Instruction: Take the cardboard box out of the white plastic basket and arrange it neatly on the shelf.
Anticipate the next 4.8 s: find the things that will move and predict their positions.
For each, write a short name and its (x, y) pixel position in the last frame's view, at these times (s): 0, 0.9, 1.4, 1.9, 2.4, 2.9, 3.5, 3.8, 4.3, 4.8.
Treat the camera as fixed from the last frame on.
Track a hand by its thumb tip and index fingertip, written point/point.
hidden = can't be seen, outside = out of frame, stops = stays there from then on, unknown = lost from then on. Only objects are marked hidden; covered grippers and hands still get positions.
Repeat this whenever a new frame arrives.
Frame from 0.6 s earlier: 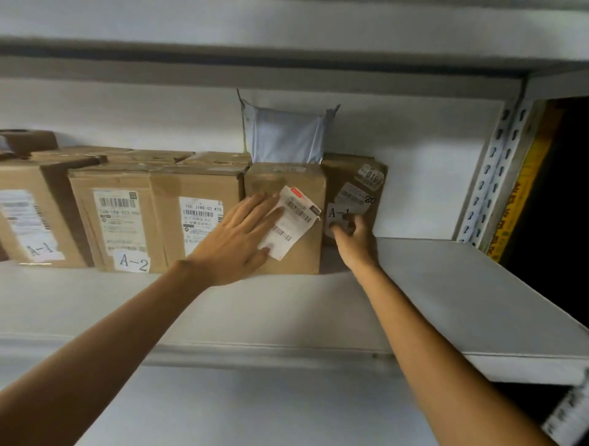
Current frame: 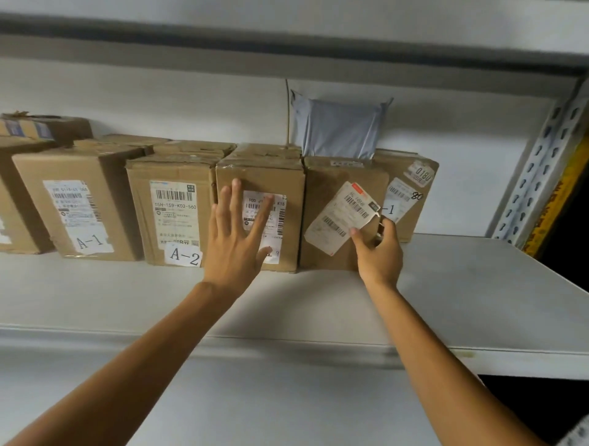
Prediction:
left hand: (266, 249)/(264, 194) (191, 285)/(200, 239) outside (29, 235)/(7, 181) (73, 206)/(44, 182) (58, 214)/(44, 187) (48, 212)/(66, 188) (22, 216)/(32, 190) outside outside
right hand: (353, 226)/(370, 220) (228, 265)/(251, 237) (20, 239)/(50, 200) (85, 183)/(88, 145) (125, 178)/(139, 149) (104, 180)/(137, 150) (106, 186)/(124, 146) (64, 176)/(81, 135) outside outside

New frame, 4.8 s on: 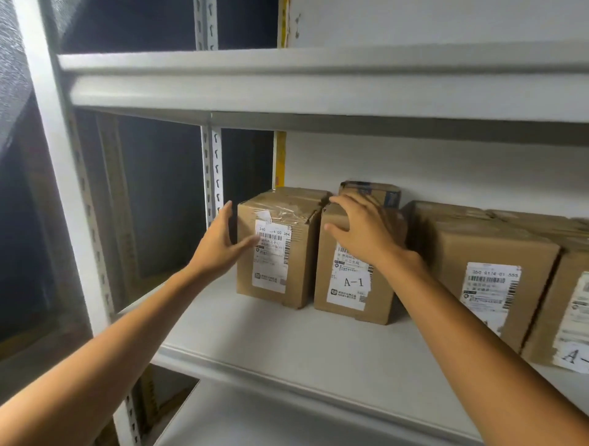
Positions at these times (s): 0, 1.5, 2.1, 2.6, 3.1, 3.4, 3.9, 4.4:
cardboard box with clear tape and white label: (276, 250) (308, 260) stops
cardboard box labelled A-1: (357, 267) (389, 273) stops
plain brown cardboard box: (302, 196) (302, 196) (302, 196) (287, 222) (322, 208) (325, 203) (325, 202) (319, 197)
left hand: (262, 234)/(240, 201) (313, 256)/(286, 228) (273, 230)/(278, 216) (278, 226)/(262, 203) (290, 224)/(295, 231) (279, 219)/(296, 229) (290, 234)/(295, 237) (275, 228)/(290, 227)
right hand: (327, 222)/(331, 194) (343, 232)/(352, 214) (346, 214)/(349, 200) (335, 204)/(344, 181) (354, 199)/(364, 189) (357, 201)/(368, 189) (358, 202)/(370, 189) (371, 194)/(371, 201)

